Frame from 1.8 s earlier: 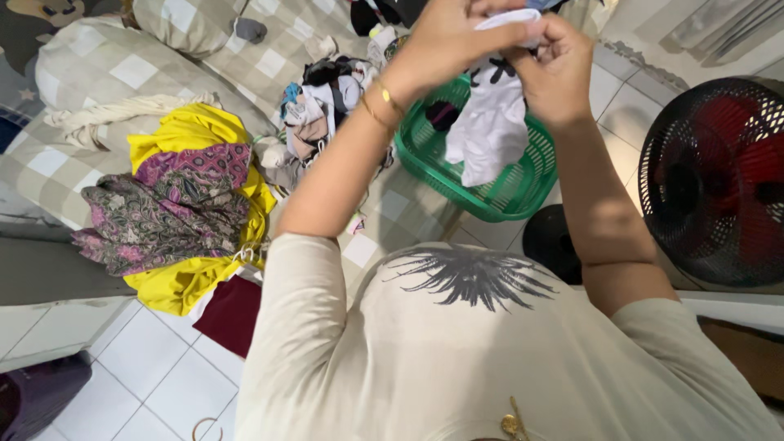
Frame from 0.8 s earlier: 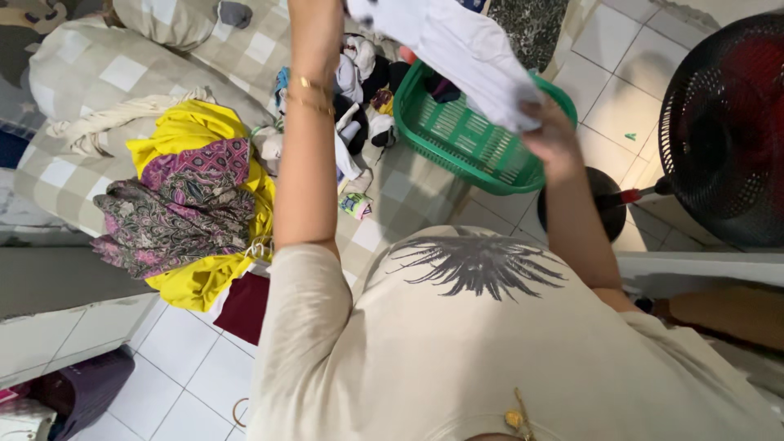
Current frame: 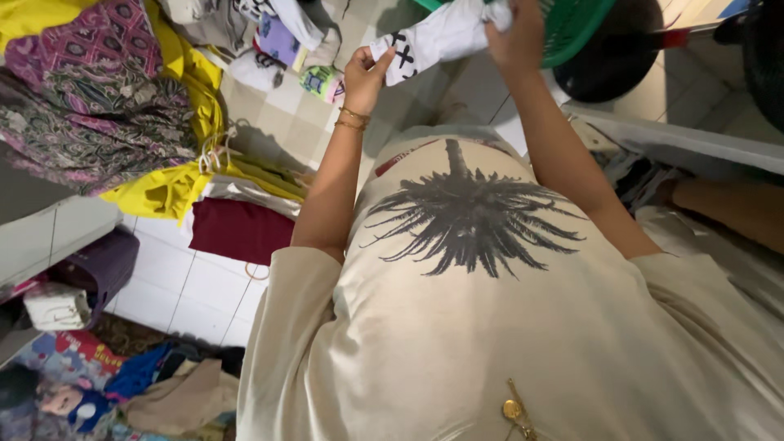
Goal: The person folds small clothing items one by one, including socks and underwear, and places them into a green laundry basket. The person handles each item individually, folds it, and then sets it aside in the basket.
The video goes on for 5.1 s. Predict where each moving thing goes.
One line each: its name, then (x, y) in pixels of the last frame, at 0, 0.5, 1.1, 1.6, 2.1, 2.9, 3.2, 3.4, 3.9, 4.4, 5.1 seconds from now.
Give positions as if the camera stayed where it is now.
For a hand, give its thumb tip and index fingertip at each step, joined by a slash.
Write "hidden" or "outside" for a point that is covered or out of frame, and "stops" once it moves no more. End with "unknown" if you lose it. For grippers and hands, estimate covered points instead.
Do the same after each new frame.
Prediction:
white socks with black X marks: (441, 34) (434, 33) (438, 33) (433, 23) outside outside (383, 20) (330, 49) (335, 93) (363, 98) outside
left hand: (391, 50)/(386, 52) (392, 67)/(391, 69) (423, 69)/(424, 66) (434, 71)/(433, 61) (432, 41)/(429, 29) (412, 37)/(424, 22) (409, 15)/(420, 7) (383, 2)/outside (394, 31)/(407, 22) (419, 82)/(423, 82) (413, 21)/outside
right hand: (490, 23)/(507, 5) (475, 34)/(482, 30) (464, 33)/(464, 28) (449, 36)/(460, 14) (448, 38)/(441, 9) (492, 13)/(474, 3) (486, 15)/(464, 4) (465, 48)/(433, 27) (460, 55)/(434, 53) (479, 55)/(465, 59) (443, 29)/(460, 6)

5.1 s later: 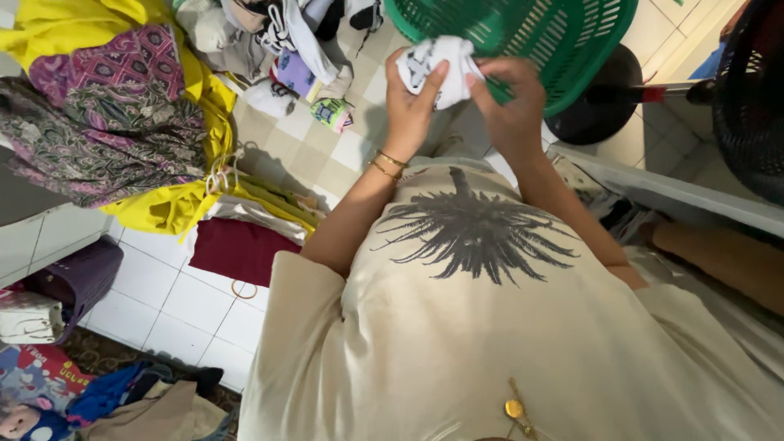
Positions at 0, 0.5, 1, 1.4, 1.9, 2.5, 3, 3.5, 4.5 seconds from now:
white socks with black X marks: (439, 69) (492, 17) outside outside stops
white socks with black soles: (364, 12) (364, 12) (364, 12) (341, 5) (330, 50) (362, 81) (424, 98) (436, 76) (405, 70)
left hand: (444, 69)/(421, 45) (418, 71)/(415, 79) (358, 43)/(366, 58) (345, 28)/(340, 30) (347, 54)/(329, 20) (401, 68)/(391, 24) (422, 66)/(437, 52) (424, 38)/(444, 26) (435, 60)/(435, 60)
right hand: (471, 80)/(488, 61) (489, 46)/(497, 30) (486, 23)/(510, 11) (504, 78)/(513, 68) (382, 65)/(387, 49) (410, 74)/(413, 63) (494, 53)/(468, 46) (509, 15)/(496, 4) (436, 70)/(444, 56)

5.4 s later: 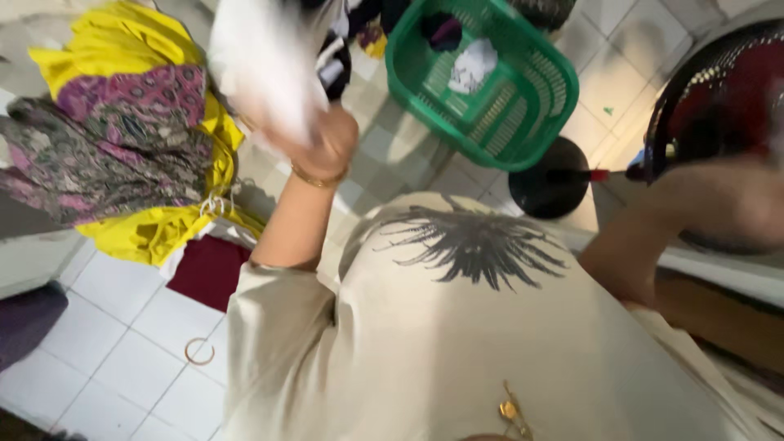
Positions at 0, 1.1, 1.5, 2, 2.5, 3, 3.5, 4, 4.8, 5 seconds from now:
white socks with black soles: (270, 61) (522, 54) (491, 70) (513, 10) (523, 39) (559, 29) (563, 24) (553, 82) (533, 106) (531, 101)
left hand: (348, 29)/(348, 25) (506, 80)/(505, 38) (501, 41)/(498, 53) outside (503, 3)/outside outside outside (542, 14)/(559, 15) (499, 51)/(524, 50) (502, 55)/(506, 55)
right hand: (531, 78)/(530, 81) (553, 6)/(548, 22) (537, 39)/(542, 21) (592, 1)/(571, 1) (546, 34)/(547, 20) (590, 34)/(592, 17) (624, 46)/outside (586, 42)/outside (548, 85)/(563, 62) (559, 96)/(575, 84)

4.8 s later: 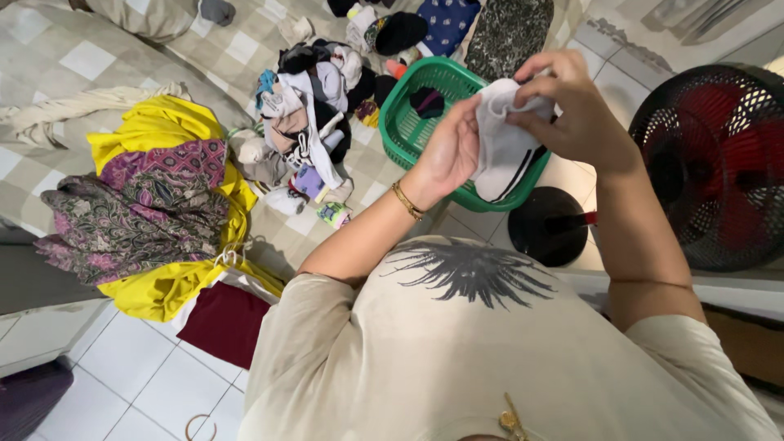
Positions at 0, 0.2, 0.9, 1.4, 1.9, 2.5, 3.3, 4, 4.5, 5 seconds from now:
white socks with black soles: (505, 141) (502, 137) (501, 144) (473, 110) (472, 128) (458, 164) (452, 180) (448, 172) (447, 156) (449, 146)
left hand: (472, 100)/(493, 99) (475, 103)/(479, 103) (487, 116)/(487, 105) (479, 111)/(466, 93) (453, 98)/(455, 85) (431, 140)/(435, 137) (448, 177)/(457, 181) (442, 169)/(444, 192) (437, 164)/(443, 158) (449, 164)/(441, 139)
right hand: (512, 121)/(521, 102) (523, 130)/(533, 118) (510, 112)/(510, 94) (501, 115)/(504, 115) (495, 146)/(487, 129) (492, 187)/(498, 171) (472, 176)/(473, 166) (459, 166)/(468, 149) (452, 164)/(451, 152) (453, 160)/(450, 154)

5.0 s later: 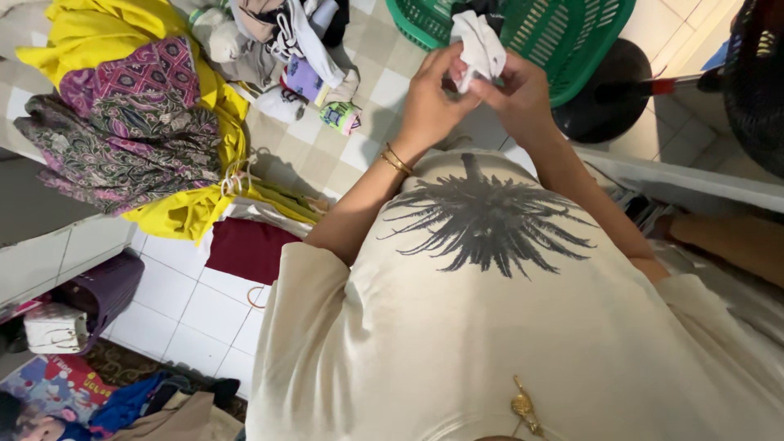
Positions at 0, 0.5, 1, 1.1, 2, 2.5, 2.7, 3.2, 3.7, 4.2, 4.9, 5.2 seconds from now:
white socks with black soles: (478, 47) (502, 64) (485, 85) (481, 85) (480, 51) (463, 29) (437, 38) stops
long white sock: (310, 44) (310, 44) (310, 44) (310, 44) (310, 44) (310, 44) (308, 73) (341, 61) (330, 156) (323, 152) stops
white sock bundle with gray pattern: (281, 104) (281, 104) (281, 104) (281, 104) (281, 104) (281, 104) (281, 104) (281, 104) (281, 104) (268, 137) (337, 141) (361, 107)
left hand: (476, 86)/(463, 47) (470, 100)/(482, 88) (460, 54)/(470, 46) (450, 50)/(467, 42) (432, 81)/(424, 79) (357, 100)/(356, 103) (342, 93)/(321, 99) (395, 83)/(393, 90) (314, 158)/(306, 158) (276, 129)/(271, 142) (328, 130)/(345, 137) (349, 127)/(354, 103)
right hand: (484, 74)/(479, 61) (520, 54)/(502, 47) (506, 70)/(484, 63) (504, 75)/(477, 69) (488, 70)/(493, 57) (474, 39)/(492, 15) (486, 50)/(509, 25) (446, 85)/(450, 48) (424, 140)/(428, 122) (435, 149)/(438, 124) (343, 152)/(318, 125) (372, 85)/(367, 76)

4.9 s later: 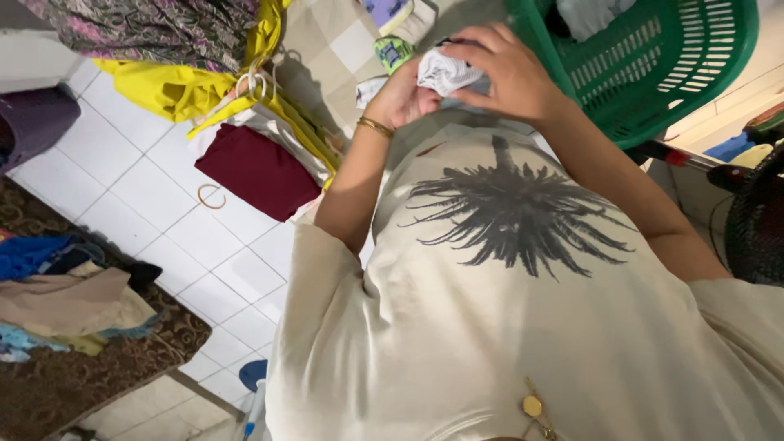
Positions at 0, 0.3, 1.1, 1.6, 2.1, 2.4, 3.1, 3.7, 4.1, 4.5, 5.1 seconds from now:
white sock bundle with gray pattern: (448, 71) (501, 46) (528, 23) (525, 36) (596, 21) (594, 44) (551, 70) (547, 37) (544, 13) stops
purple sock bundle: (386, 11) (386, 11) (386, 11) (386, 11) (386, 11) (386, 11) (386, 11) (386, 11) outside (528, 6) outside
left hand: (423, 52)/(440, 68) (479, 63)/(489, 36) (527, 46)/(499, 6) (524, 60)/(521, 18) (564, 43)/outside (564, 39)/(560, 28) (503, 56)/(497, 48) (365, 29)/(357, 29) outside (476, 50)/(466, 39) (399, 29)/(363, 28)
right hand: (462, 88)/(458, 45) (524, 26)/(523, 13) (542, 43)/(550, 43) (536, 59)/(535, 53) (590, 40)/(611, 17) (585, 53)/(612, 10) (557, 75)/(573, 60) (542, 47)/(561, 31) (550, 36)/(564, 20) outside outside

